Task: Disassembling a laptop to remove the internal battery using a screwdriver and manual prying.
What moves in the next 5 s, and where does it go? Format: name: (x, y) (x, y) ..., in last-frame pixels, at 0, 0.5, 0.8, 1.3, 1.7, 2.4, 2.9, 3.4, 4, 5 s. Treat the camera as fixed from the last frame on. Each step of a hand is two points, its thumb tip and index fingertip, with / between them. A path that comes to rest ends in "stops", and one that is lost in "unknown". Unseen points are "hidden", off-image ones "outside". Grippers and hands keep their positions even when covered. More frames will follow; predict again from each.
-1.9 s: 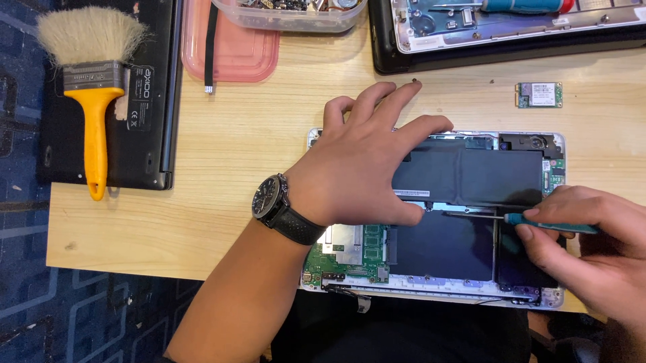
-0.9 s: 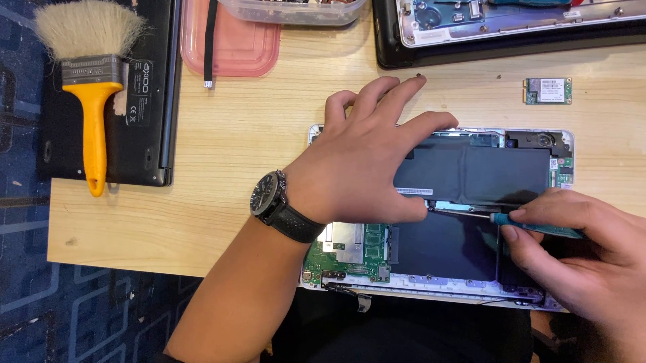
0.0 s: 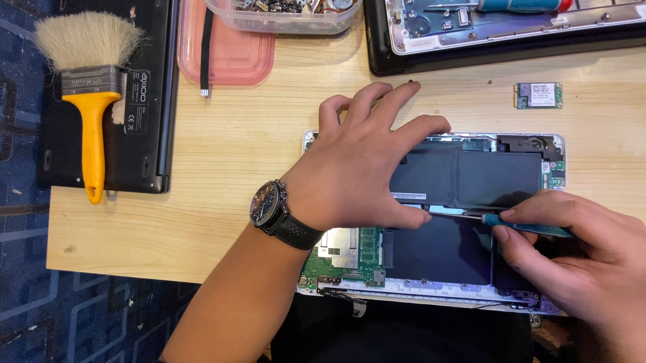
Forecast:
teal precision screwdriver with red cap: (505, 222) (517, 220) (524, 217) (506, 207) (505, 203) (508, 205) (504, 211) (501, 210) (506, 203) (498, 192)
left hand: (424, 226)/(442, 129) (426, 223)/(444, 130) (424, 223)/(443, 130) (414, 225)/(443, 132) (410, 229)/(441, 129) (413, 229)/(443, 130) (417, 225)/(443, 131) stops
right hand: (496, 230)/(507, 216) (508, 227)/(523, 212) (519, 227)/(536, 209) (501, 218)/(507, 200) (502, 215)/(507, 197) (500, 215)/(511, 202) (498, 219)/(508, 210) (496, 221)/(503, 213) (501, 214)/(509, 204) (492, 199)/(495, 195)

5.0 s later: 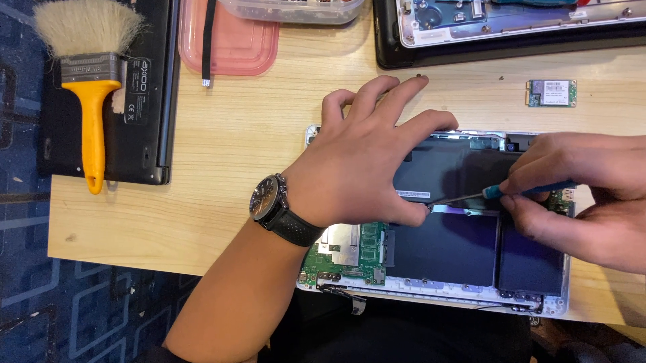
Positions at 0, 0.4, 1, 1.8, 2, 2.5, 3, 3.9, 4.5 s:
teal precision screwdriver with red cap: (507, 191) (504, 192) (499, 186) (495, 185) (491, 206) (481, 214) (479, 214) (492, 217) (505, 216)
right hand: (499, 198)/(503, 193) (500, 199)/(500, 196) (498, 194)/(495, 193) (487, 196)/(490, 196) (475, 214)/(482, 214) (460, 241)/(497, 236) (459, 235)/(483, 229) (473, 226)/(496, 230) (483, 228)/(503, 226)

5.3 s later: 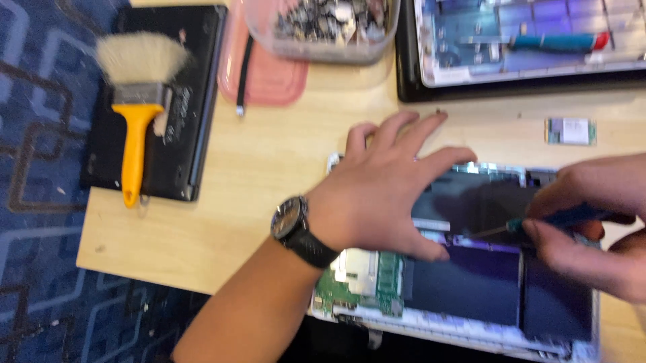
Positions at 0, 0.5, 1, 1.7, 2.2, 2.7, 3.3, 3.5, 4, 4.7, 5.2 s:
teal precision screwdriver with red cap: (535, 222) (537, 200) (537, 204) (537, 209) (543, 230) (536, 219) (542, 203) (543, 201) (540, 206) (537, 213) (520, 213)
left hand: (442, 253)/(472, 148) (446, 255)/(472, 143) (447, 257)/(472, 145) (452, 254)/(476, 143) (453, 257)/(478, 144) (452, 258)/(477, 146) (456, 257)/(474, 143) (454, 256)/(475, 146) (452, 256)/(475, 145) (447, 260)/(473, 146) (444, 260)/(472, 149)

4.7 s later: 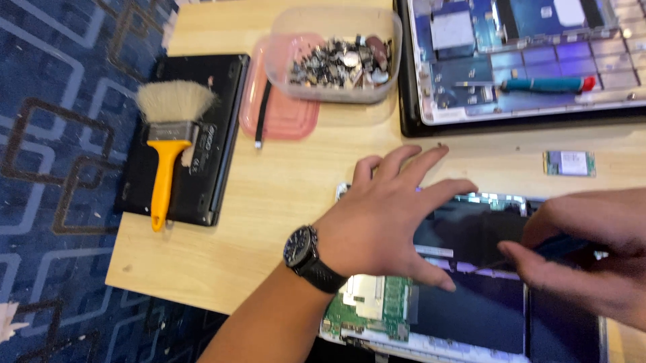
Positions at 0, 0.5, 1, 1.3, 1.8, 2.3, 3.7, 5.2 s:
teal precision screwdriver with red cap: (535, 253) (517, 253) (509, 259) (508, 256) (508, 247) (506, 254) (543, 261) (533, 232)
left hand: (450, 297)/(471, 188) (449, 297)/(470, 190) (448, 296)/(471, 188) (443, 289)/(472, 190) (441, 276)/(471, 187) (441, 275)/(471, 188) (465, 291)/(459, 276) (472, 257)/(452, 245)
right hand: (502, 258)/(534, 264) (484, 254)/(521, 260) (472, 254)/(510, 262) (473, 258)/(509, 265) (471, 254)/(509, 261) (471, 256)/(506, 264) (517, 264)/(544, 250) (503, 251)/(522, 213)

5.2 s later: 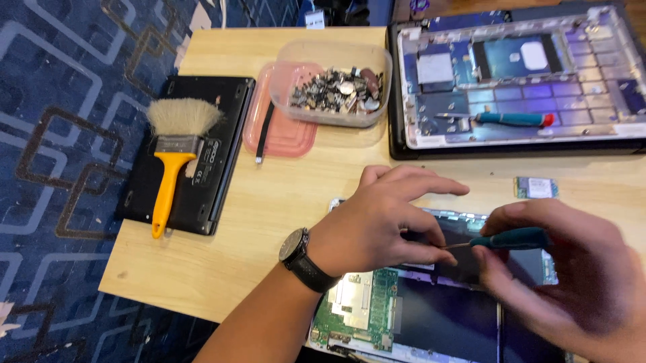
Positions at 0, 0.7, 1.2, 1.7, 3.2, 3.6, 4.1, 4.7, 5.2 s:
teal precision screwdriver with red cap: (500, 241) (524, 303) (535, 294) (538, 295) (498, 282) (480, 285) (476, 287) (472, 290) (484, 296)
left hand: (448, 263)/(430, 252) (457, 302)/(437, 277) (451, 293)/(436, 270) (452, 294)/(437, 270) (452, 243)/(432, 210) (450, 244)/(431, 213) (450, 248)/(424, 217) (449, 249)/(425, 216) (446, 248)/(425, 211)
right hand: (475, 258)/(490, 224) (478, 287)/(583, 288) (493, 281)/(596, 279) (478, 282)/(591, 284) (478, 288)/(531, 264) (466, 302)/(505, 269) (460, 303)/(498, 268) (459, 306)/(455, 282) (471, 310)/(481, 300)

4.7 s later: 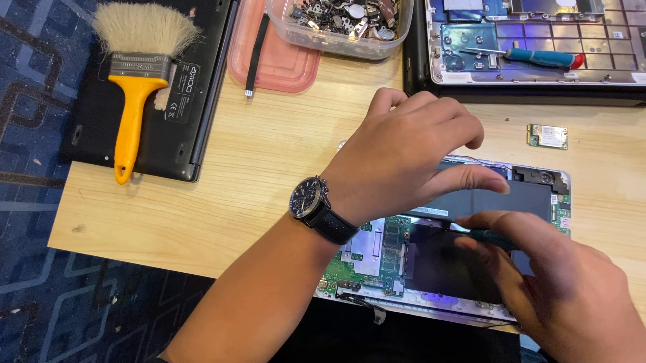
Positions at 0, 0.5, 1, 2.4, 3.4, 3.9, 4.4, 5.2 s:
teal precision screwdriver with red cap: (489, 237) (503, 242) (503, 239) (578, 248) (571, 248) (566, 247) (570, 242) (583, 287)
left hand: (498, 190)/(462, 157) (494, 188)/(459, 152) (490, 188)/(454, 155) (432, 226)/(415, 232) (443, 228)/(444, 225) (436, 233)/(434, 234) (447, 236)/(445, 227) (478, 221)/(479, 198)
right hand: (475, 252)/(470, 229) (489, 256)/(498, 246) (488, 246)/(503, 263) (573, 229)/(624, 255) (553, 236)/(608, 238) (546, 237)/(594, 238) (558, 233)/(599, 235) (550, 268)/(586, 262)

